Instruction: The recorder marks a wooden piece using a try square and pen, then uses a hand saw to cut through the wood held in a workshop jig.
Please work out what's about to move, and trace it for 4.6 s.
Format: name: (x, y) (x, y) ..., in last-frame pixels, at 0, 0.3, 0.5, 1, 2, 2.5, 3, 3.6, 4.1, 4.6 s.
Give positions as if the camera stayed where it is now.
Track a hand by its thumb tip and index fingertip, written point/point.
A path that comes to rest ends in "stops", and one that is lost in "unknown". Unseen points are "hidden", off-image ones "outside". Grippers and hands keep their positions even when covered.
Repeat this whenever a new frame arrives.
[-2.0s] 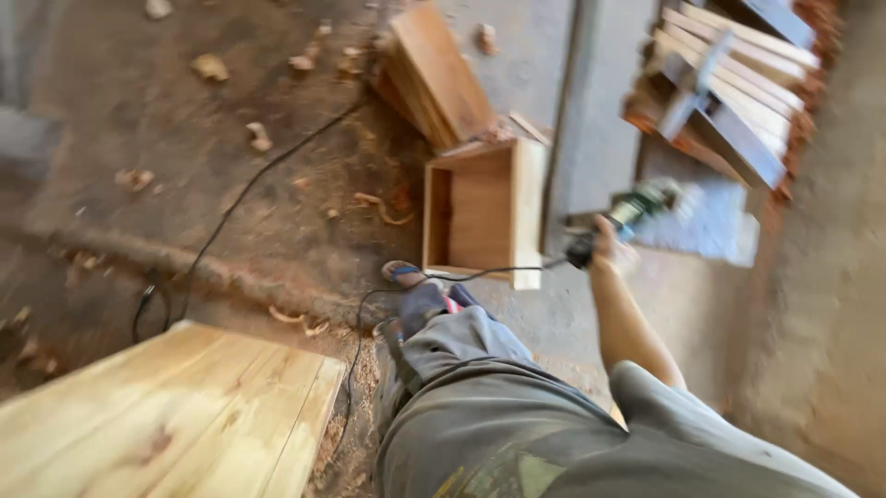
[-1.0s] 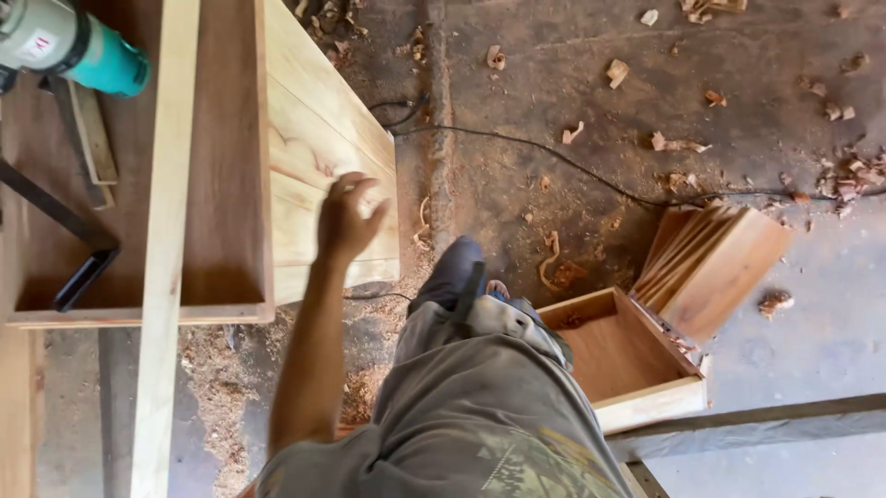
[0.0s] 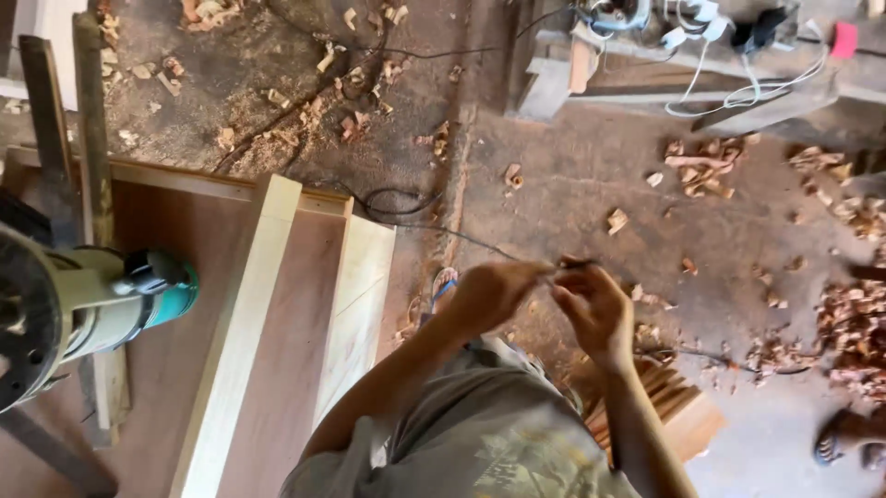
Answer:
black and silver pen: (565, 266) (426, 241) (392, 304) (439, 178) (473, 144) (472, 117) (496, 74) (386, 137) (194, 157) (118, 158)
hand saw with wooden handle: hidden outside outside outside outside outside (486, 4) (469, 60) (469, 115) (441, 132)
left hand: (540, 290)/(551, 272) (433, 243)/(437, 246) (407, 278)/(411, 293) (452, 163)/(450, 166) (489, 137)/(481, 138) (488, 98)/(473, 102) (501, 61)/(491, 61) (394, 148)/(366, 131) (196, 149)/(192, 148) (205, 161)/(165, 137)
right hand: (564, 283)/(571, 263) (530, 184)/(531, 177) (520, 153)/(518, 158) (524, 141)/(530, 124) (520, 133)/(510, 118) (532, 137)/(525, 118) (534, 158)/(532, 138) (540, 149)/(532, 142) (518, 165)/(516, 160) (495, 183)/(497, 176)

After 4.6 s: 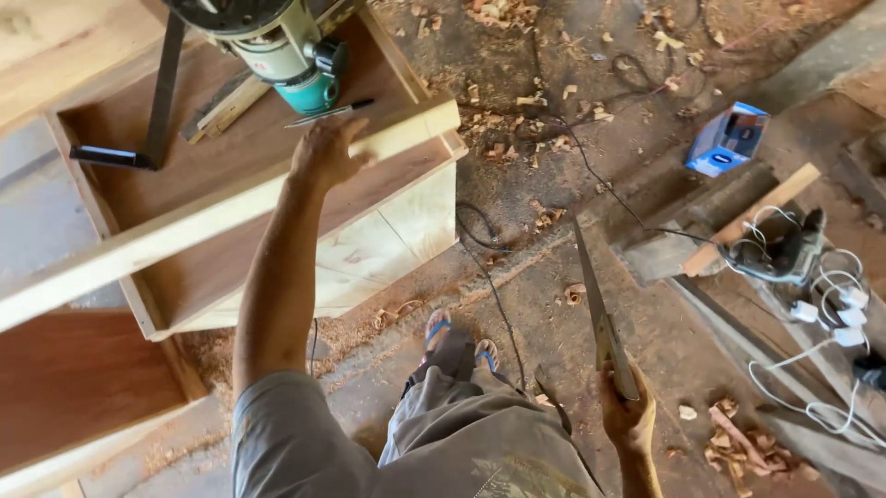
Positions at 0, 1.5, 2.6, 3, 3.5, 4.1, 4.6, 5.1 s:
hand saw with wooden handle: (602, 318) (447, 270) (384, 276) (378, 277) (386, 259) (389, 255) (386, 243) (403, 241)
long pale wooden strip: (194, 224) outside (2, 205) (26, 213) (58, 211) (145, 177) (141, 187) (139, 178)
left hand: (378, 155)/(366, 116) (392, 165)/(388, 135) (437, 139)/(427, 125) (443, 134)/(435, 119) (440, 117)/(432, 124) (455, 90)/(445, 108) (449, 90)/(442, 111) (471, 98)/(463, 109)
right hand: (604, 369)/(611, 363) (425, 370)/(433, 367) (337, 363)/(346, 360) (328, 365)/(339, 356) (338, 341)/(352, 334) (339, 356)/(373, 348) (340, 342)/(369, 328) (345, 335)/(384, 318)

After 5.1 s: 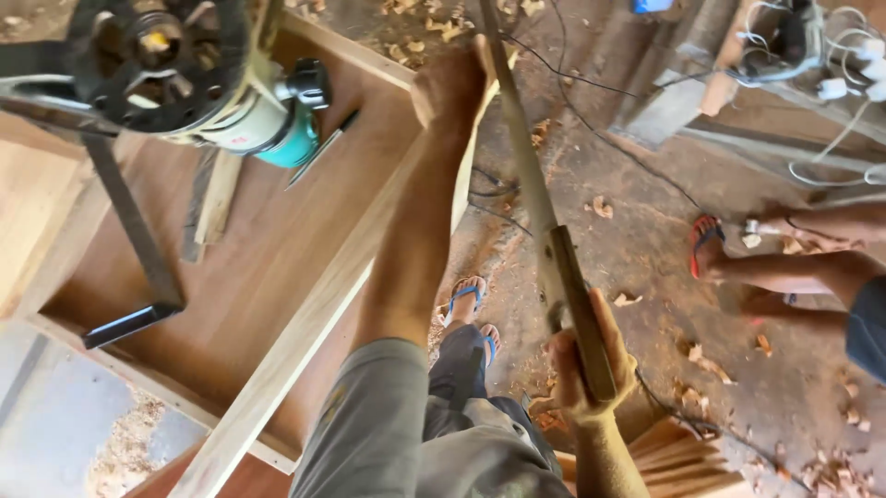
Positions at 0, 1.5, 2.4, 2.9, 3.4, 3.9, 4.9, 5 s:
hand saw with wooden handle: (543, 214) (539, 241) (545, 243) (539, 207) (551, 241) (534, 210) (554, 249) (539, 208)
left hand: (463, 53)/(454, 71) (454, 35)/(431, 80) (457, 36)/(434, 82) (456, 33)/(432, 80) (461, 39)/(437, 83) (447, 41)/(424, 87) stops
right hand: (561, 336)/(592, 294) (562, 353)/(595, 311) (570, 363)/(599, 317) (557, 316)/(587, 267) (573, 354)/(602, 305) (556, 321)/(588, 274) (581, 365)/(609, 312) (565, 322)/(590, 268)

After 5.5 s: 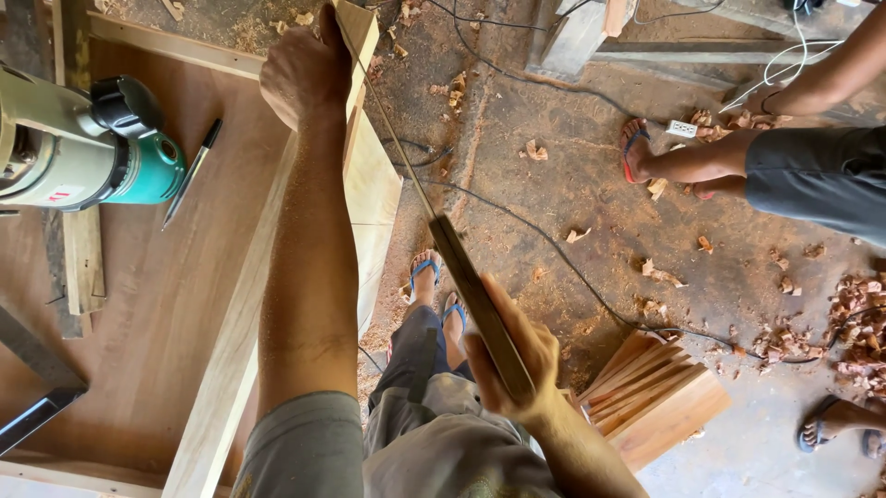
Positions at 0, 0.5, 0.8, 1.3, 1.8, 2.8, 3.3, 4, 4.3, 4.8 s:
hand saw with wooden handle: (433, 217) (431, 189) (430, 179) (424, 187) (401, 149) (378, 137) (387, 168) (413, 217) (376, 168) (396, 209)
long pale wooden strip: (233, 346) (237, 336) (243, 331) (239, 329) (239, 324) (242, 322) (245, 322) (237, 328) (227, 312) (232, 323)
left hand: (326, 7)/(315, 61) outside/(322, 53) outside/(331, 49) outside/(330, 47) outside/(329, 48) (362, 116)/(314, 95) (350, 114)/(306, 104) (350, 118)/(301, 103) (327, 108)/(295, 95) (345, 111)/(301, 91)
right hand: (466, 329)/(484, 294) (472, 306)/(492, 252) (463, 301)/(477, 269) (460, 317)/(473, 293) (445, 284)/(461, 229) (414, 239)/(424, 190) (439, 280)/(457, 226) (449, 339)/(463, 292) (417, 286)/(429, 235) (433, 306)/(449, 262)

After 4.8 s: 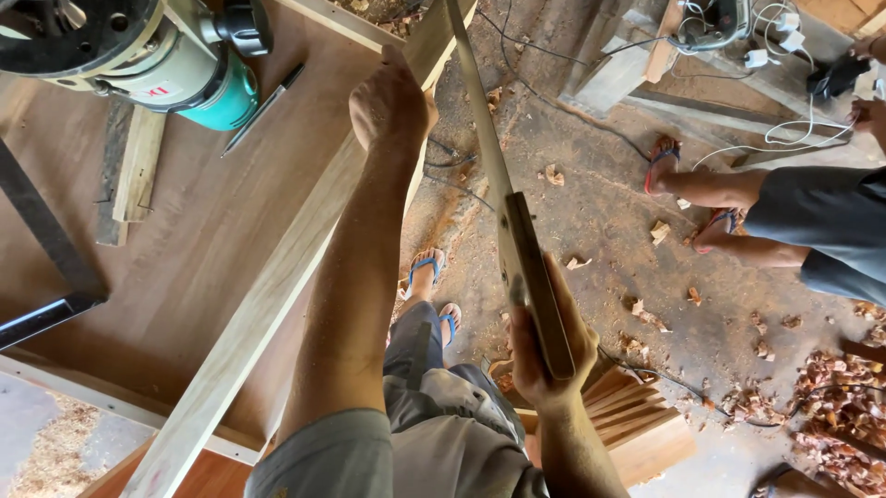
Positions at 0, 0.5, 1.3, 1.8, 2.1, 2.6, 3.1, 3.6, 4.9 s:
hand saw with wooden handle: (504, 194) (512, 176) (519, 201) (529, 228) (499, 135) (503, 218) (491, 204) (478, 190) (472, 186)
long pale wooden strip: (277, 284) (282, 291) (281, 287) (286, 279) (277, 276) (273, 287) (261, 283) (253, 280) (249, 271)
left hand: (424, 97)/(389, 70) (429, 96)/(395, 72) (433, 95)/(395, 69) (432, 90)/(395, 63) (424, 87)/(389, 58) (408, 97)/(368, 77) (406, 94)/(370, 71) stops
right hand: (521, 291)/(549, 251) (533, 289)/(560, 244) (532, 299)/(552, 260) (544, 320)/(570, 276) (515, 252)/(539, 201) (528, 325)/(547, 268) (520, 307)/(535, 259) (504, 286)/(526, 241) (509, 291)/(523, 250)

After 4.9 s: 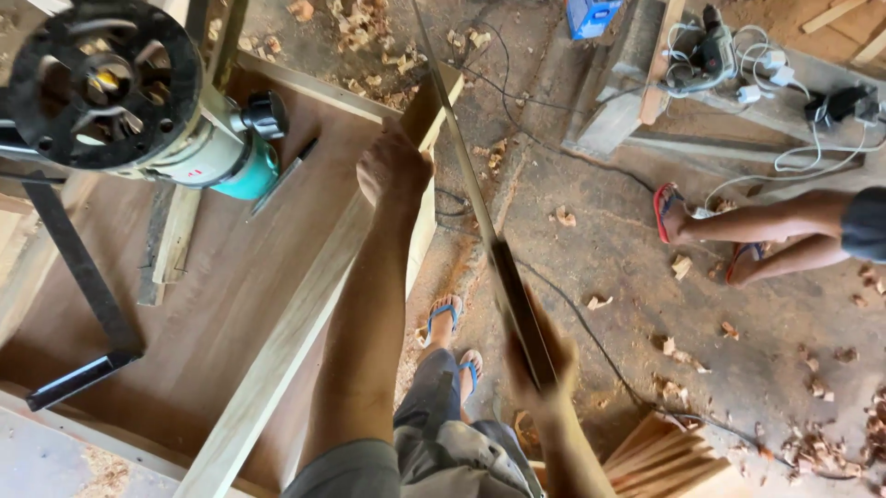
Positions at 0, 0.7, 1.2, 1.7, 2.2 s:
hand saw with wooden handle: (489, 232) (480, 174) (483, 185) (484, 159) (481, 169)
long pale wooden strip: (291, 318) (290, 321) (285, 321) (283, 315) (276, 308)
right hand: (529, 328)/(539, 289) (509, 284)/(524, 241) (502, 300)/(518, 256) (495, 273)/(512, 231) (494, 267)/(512, 227)

